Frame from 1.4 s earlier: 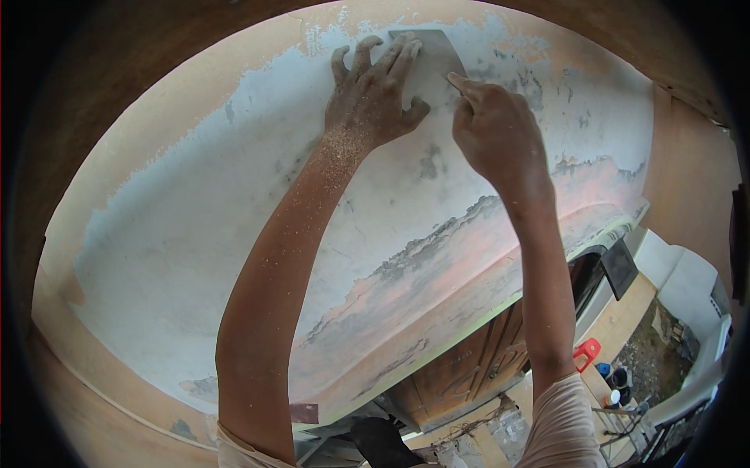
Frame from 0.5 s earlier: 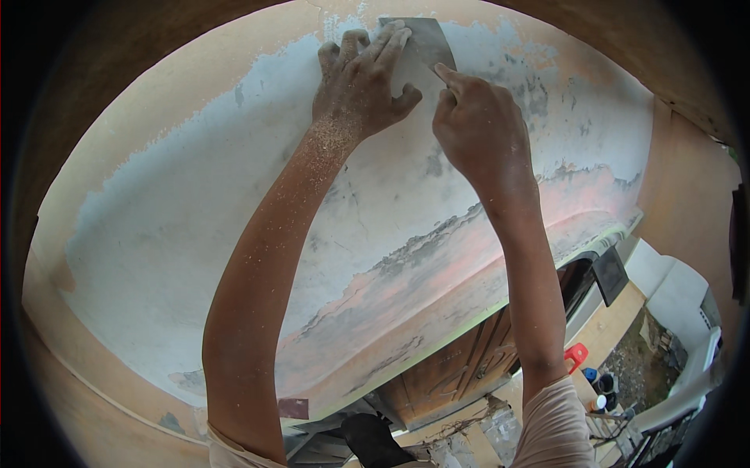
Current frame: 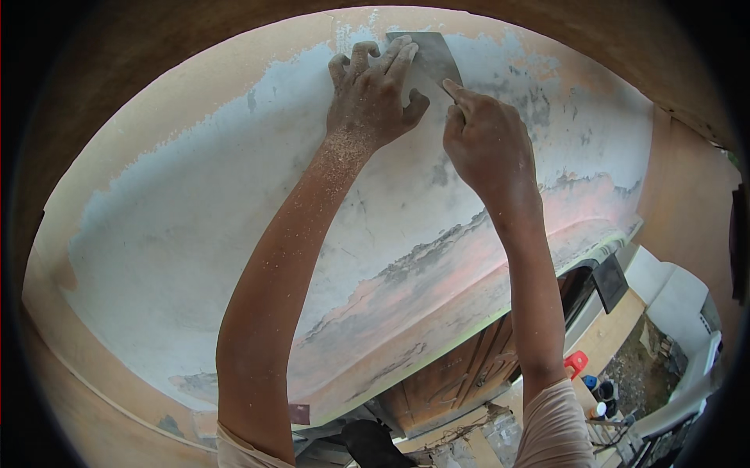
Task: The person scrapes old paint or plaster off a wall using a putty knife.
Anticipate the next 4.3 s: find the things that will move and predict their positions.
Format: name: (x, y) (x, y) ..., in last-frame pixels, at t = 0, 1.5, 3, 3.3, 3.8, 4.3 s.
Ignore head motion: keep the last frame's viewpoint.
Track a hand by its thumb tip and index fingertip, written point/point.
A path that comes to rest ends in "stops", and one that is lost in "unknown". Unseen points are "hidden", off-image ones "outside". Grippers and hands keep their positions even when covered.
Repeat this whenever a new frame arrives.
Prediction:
metal putty knife: (441, 71) (435, 63) (450, 70) (449, 75) (456, 68) (461, 69)
left hand: (410, 93)/(409, 49) (405, 86)/(410, 35) (416, 93)/(418, 43) (415, 93)/(415, 45) (423, 88)/(421, 39) (432, 90)/(428, 39)
right hand: (459, 108)/(451, 92) (452, 103)/(445, 86) (469, 107)/(460, 88) (468, 109)/(457, 92) (475, 101)/(464, 83) (479, 102)/(467, 88)

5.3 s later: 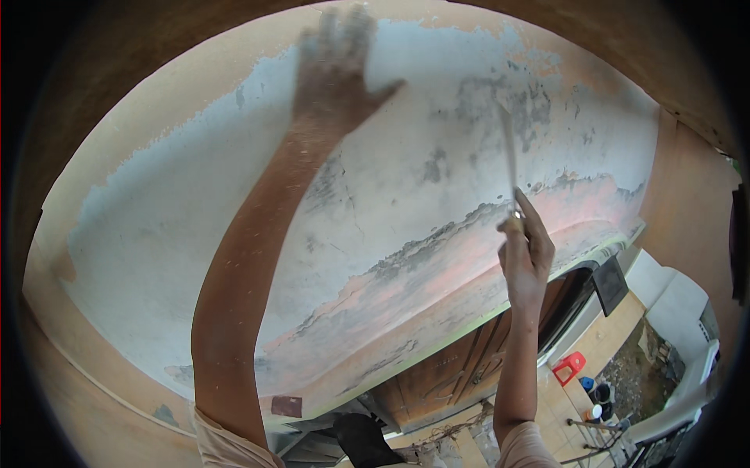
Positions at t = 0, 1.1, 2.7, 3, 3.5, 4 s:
metal putty knife: (512, 164) (433, 99) (436, 82) (434, 73) (428, 71) (424, 70)
left hand: (404, 85)/(381, 29) (383, 127)/(400, 71) (403, 110)/(397, 51) (403, 103)/(392, 43) stops
right hand: (509, 221)/(515, 191) (448, 136)/(444, 111) (452, 119)/(445, 102) (449, 108)/(443, 91) (441, 108)/(439, 90) (439, 108)/(436, 91)

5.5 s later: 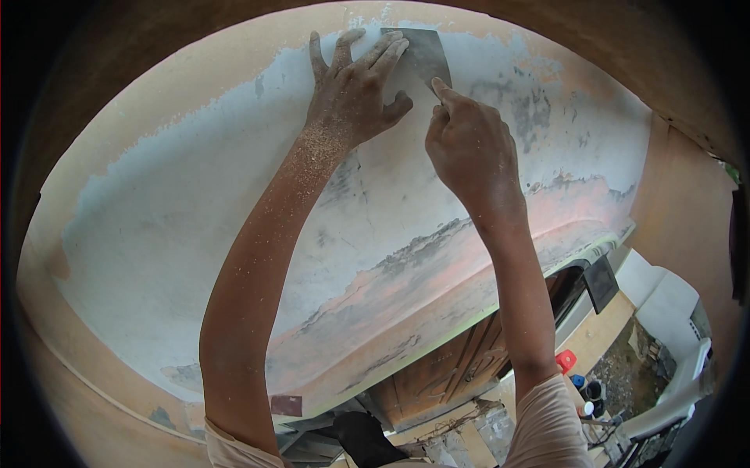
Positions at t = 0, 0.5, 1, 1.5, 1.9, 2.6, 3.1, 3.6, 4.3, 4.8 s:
metal putty knife: (431, 70) (436, 78) (436, 69) (433, 67) (438, 59) (448, 72) (439, 67) (430, 75) (427, 51) (435, 53)
left hand: (400, 87)/(404, 39) (407, 76)/(400, 48) (404, 62)/(396, 42) (399, 57)/(387, 47) (407, 63)/(399, 37) (420, 62)/(401, 50) (407, 58)/(393, 48) (405, 63)/(386, 55) (398, 54)/(384, 44) (404, 50)/(387, 44)
right hand: (439, 109)/(438, 88) (447, 116)/(445, 93) (448, 105)/(444, 82) (446, 104)/(441, 82) (451, 103)/(446, 83) (462, 102)/(455, 81) (456, 98)/(446, 76) (448, 108)/(442, 87) (442, 99)/(435, 75) (452, 96)/(441, 72)

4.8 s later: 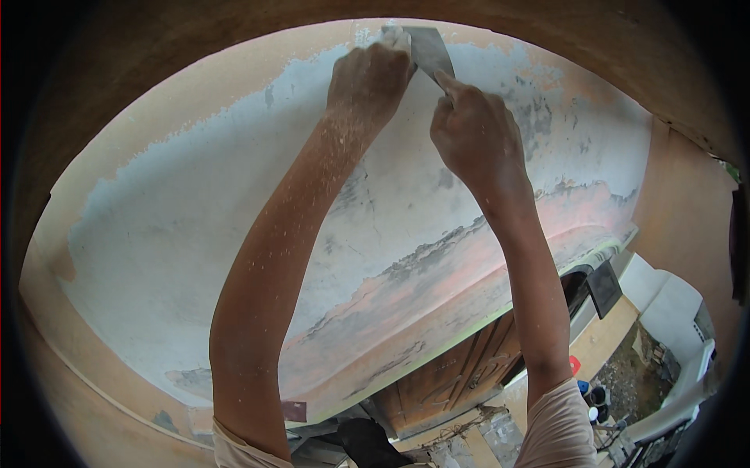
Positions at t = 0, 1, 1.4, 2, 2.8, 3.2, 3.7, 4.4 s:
metal putty knife: (437, 66) (475, 256) (489, 313) (482, 355) (480, 359) (479, 358) stops
left hand: (407, 62)/(391, 56) (450, 132)/(458, 117) (391, 364)/(393, 354) (480, 433)/(481, 408) (475, 429)/(479, 418) (472, 430)/(478, 420) (470, 432)/(476, 421) (469, 439)/(474, 417)
right hand: (454, 107)/(443, 84) (481, 293)/(491, 263) (498, 342)/(506, 319) (483, 379)/(495, 362) (480, 384)/(492, 367) stops

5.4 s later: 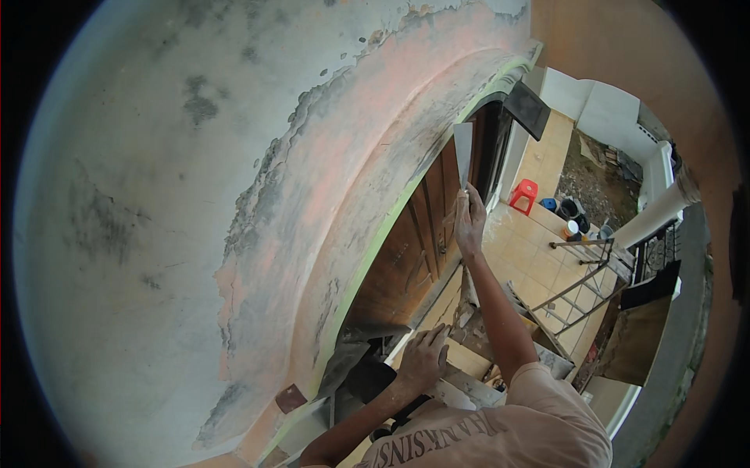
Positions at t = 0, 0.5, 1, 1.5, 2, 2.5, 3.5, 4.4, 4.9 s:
metal putty knife: (464, 170) (446, 173) (478, 172) (475, 169) (462, 171) (468, 167) (462, 168) (478, 162) (471, 156)
left hand: (448, 346)/(444, 327) (395, 223)/(362, 181) (456, 145)/(442, 102) (458, 136)/(429, 98) (422, 192)/(381, 140) (419, 187)/(397, 148) (424, 182)/(387, 136) (424, 185)/(387, 148) (380, 278)/(330, 248)
right hand: (459, 190)/(456, 182) (445, 199)/(450, 185) (468, 195)/(469, 184) (466, 194)/(467, 182) (456, 195)/(455, 186) (460, 192)/(459, 184) (455, 193)/(453, 186) (468, 187)/(466, 176) (465, 184)/(464, 172)

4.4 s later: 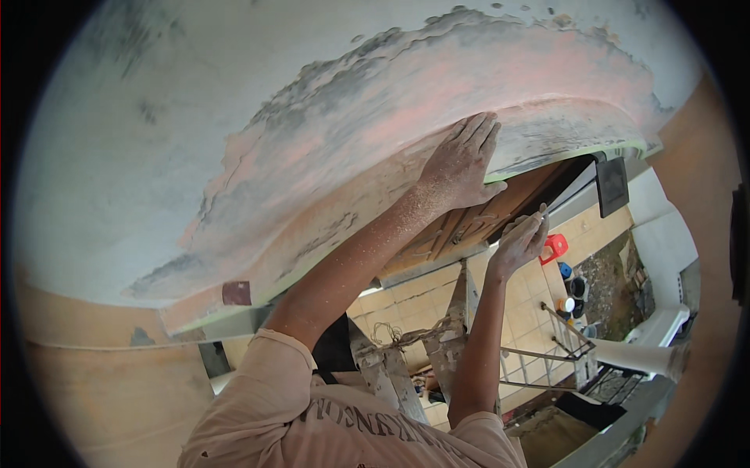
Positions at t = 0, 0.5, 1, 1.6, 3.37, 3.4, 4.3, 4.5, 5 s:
metal putty knife: (560, 199) (557, 188) (554, 189) (549, 186) (543, 176) (541, 173) (479, 199) (478, 201) (544, 185)
left hand: (500, 180)/(491, 121) (398, 235)/(369, 174) (511, 185)/(497, 135) (353, 246)/(330, 198) (327, 256)/(308, 228) (311, 260)/(294, 234) (359, 233)/(349, 196) (307, 255)/(302, 233) (290, 252)/(284, 241)
right hand: (537, 213)/(540, 202) (534, 207)/(538, 196) (532, 207)/(534, 198) (530, 205)/(532, 194) (527, 195)/(525, 188) (527, 196)/(524, 188) (474, 232)/(475, 217) (471, 233)/(470, 223) (530, 216)/(527, 204)

